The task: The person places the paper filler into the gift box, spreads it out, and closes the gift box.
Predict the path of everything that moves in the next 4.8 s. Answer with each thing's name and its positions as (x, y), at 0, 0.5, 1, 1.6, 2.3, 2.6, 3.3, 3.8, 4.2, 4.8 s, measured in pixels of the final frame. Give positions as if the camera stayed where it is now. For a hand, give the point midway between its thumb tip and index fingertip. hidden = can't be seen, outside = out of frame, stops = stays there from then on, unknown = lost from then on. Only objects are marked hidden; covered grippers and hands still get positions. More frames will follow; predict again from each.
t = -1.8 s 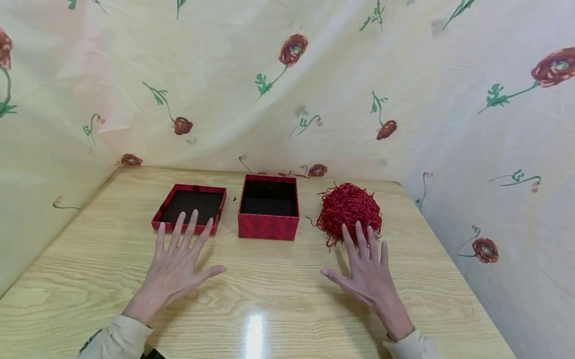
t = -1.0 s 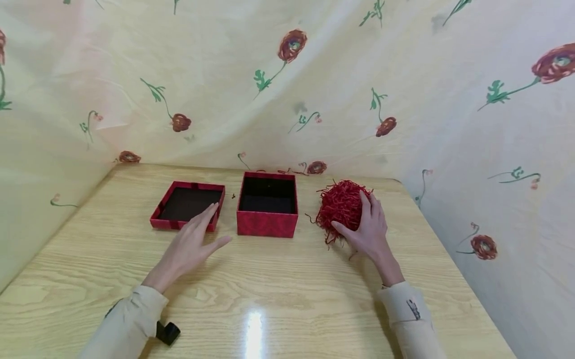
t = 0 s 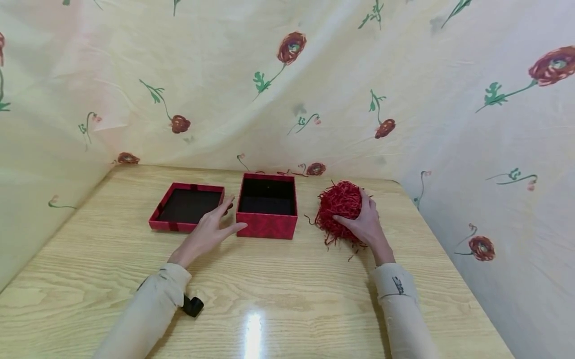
red shredded paper filler: (342, 210) (342, 210) (342, 210) (345, 205) (345, 192) (336, 184) (300, 177) (280, 181) (272, 184) (270, 188)
right hand: (358, 201) (357, 204) (359, 205) (364, 200) (363, 187) (355, 179) (319, 174) (299, 177) (290, 179) (283, 179)

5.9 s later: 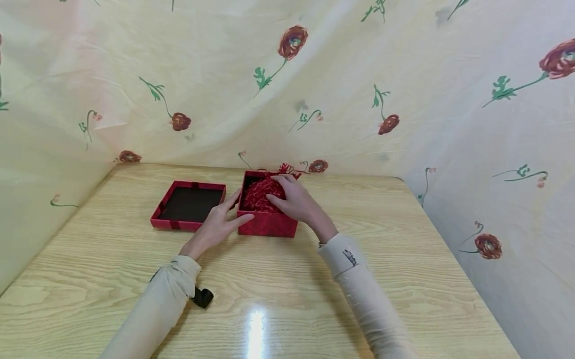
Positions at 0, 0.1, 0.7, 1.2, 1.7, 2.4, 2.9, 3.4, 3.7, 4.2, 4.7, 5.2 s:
right hand: (278, 187) (276, 186) (270, 188) (267, 190) (267, 190) (274, 179) (274, 184) (272, 186) (272, 187) (269, 184) (269, 200) (263, 207)

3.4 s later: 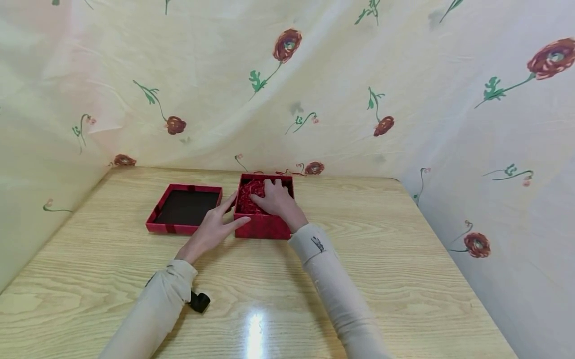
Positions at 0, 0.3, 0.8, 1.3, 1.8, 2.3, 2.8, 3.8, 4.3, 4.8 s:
right hand: (268, 188) (268, 189) (265, 187) (265, 203) (259, 210) (269, 191) (256, 198) unknown

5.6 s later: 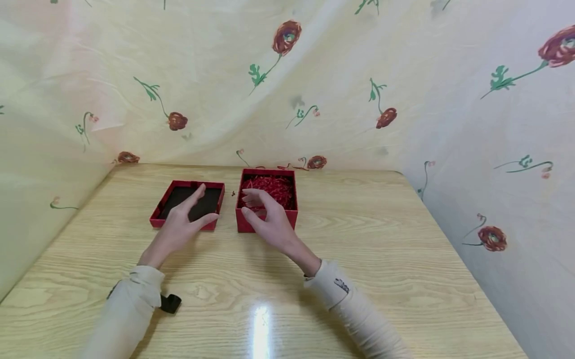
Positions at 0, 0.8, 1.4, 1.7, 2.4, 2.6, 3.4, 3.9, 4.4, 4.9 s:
red gift box lid with ribbon bow: (189, 205) (189, 205) (189, 205) (189, 204) (189, 204) (189, 203) (185, 199) (183, 194) (187, 184) (201, 176)
left hand: (219, 200) (176, 204) (169, 207) (169, 210) (172, 211) (172, 212) (167, 209) (164, 203) (168, 195) (183, 185)
right hand: (252, 201) (226, 220) (218, 213) (218, 213) (219, 211) (219, 211) (218, 205) (216, 200) (219, 192) (236, 184)

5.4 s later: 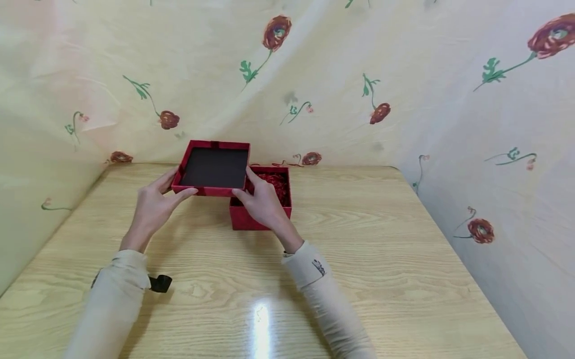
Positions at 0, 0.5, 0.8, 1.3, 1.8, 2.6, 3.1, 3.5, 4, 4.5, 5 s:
red gift box lid with ribbon bow: (213, 168) (229, 165) (237, 165) (246, 165) (255, 166) (257, 165) (261, 156) stops
left hand: (197, 177) (214, 174) (222, 173) (232, 173) (243, 175) (243, 172) (245, 168) (245, 165) (240, 152) (237, 151) (236, 155)
right hand: (249, 177) (265, 174) (273, 174) (282, 175) (291, 176) (295, 176) (300, 162) (296, 159) (297, 156) (297, 156) (302, 155)

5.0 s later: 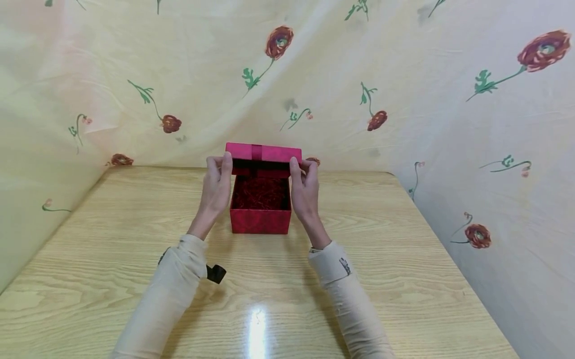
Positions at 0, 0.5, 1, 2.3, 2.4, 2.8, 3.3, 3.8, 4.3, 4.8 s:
red gift box lid with ribbon bow: (262, 160) (260, 161) (259, 175) (259, 186) (259, 186) (261, 188) stops
left hand: (238, 159) (240, 160) (242, 182) (244, 196) (245, 196) (246, 199) (247, 202) stops
right hand: (303, 160) (300, 165) (298, 184) (296, 199) (296, 199) (297, 201) (296, 204) (296, 208) stops

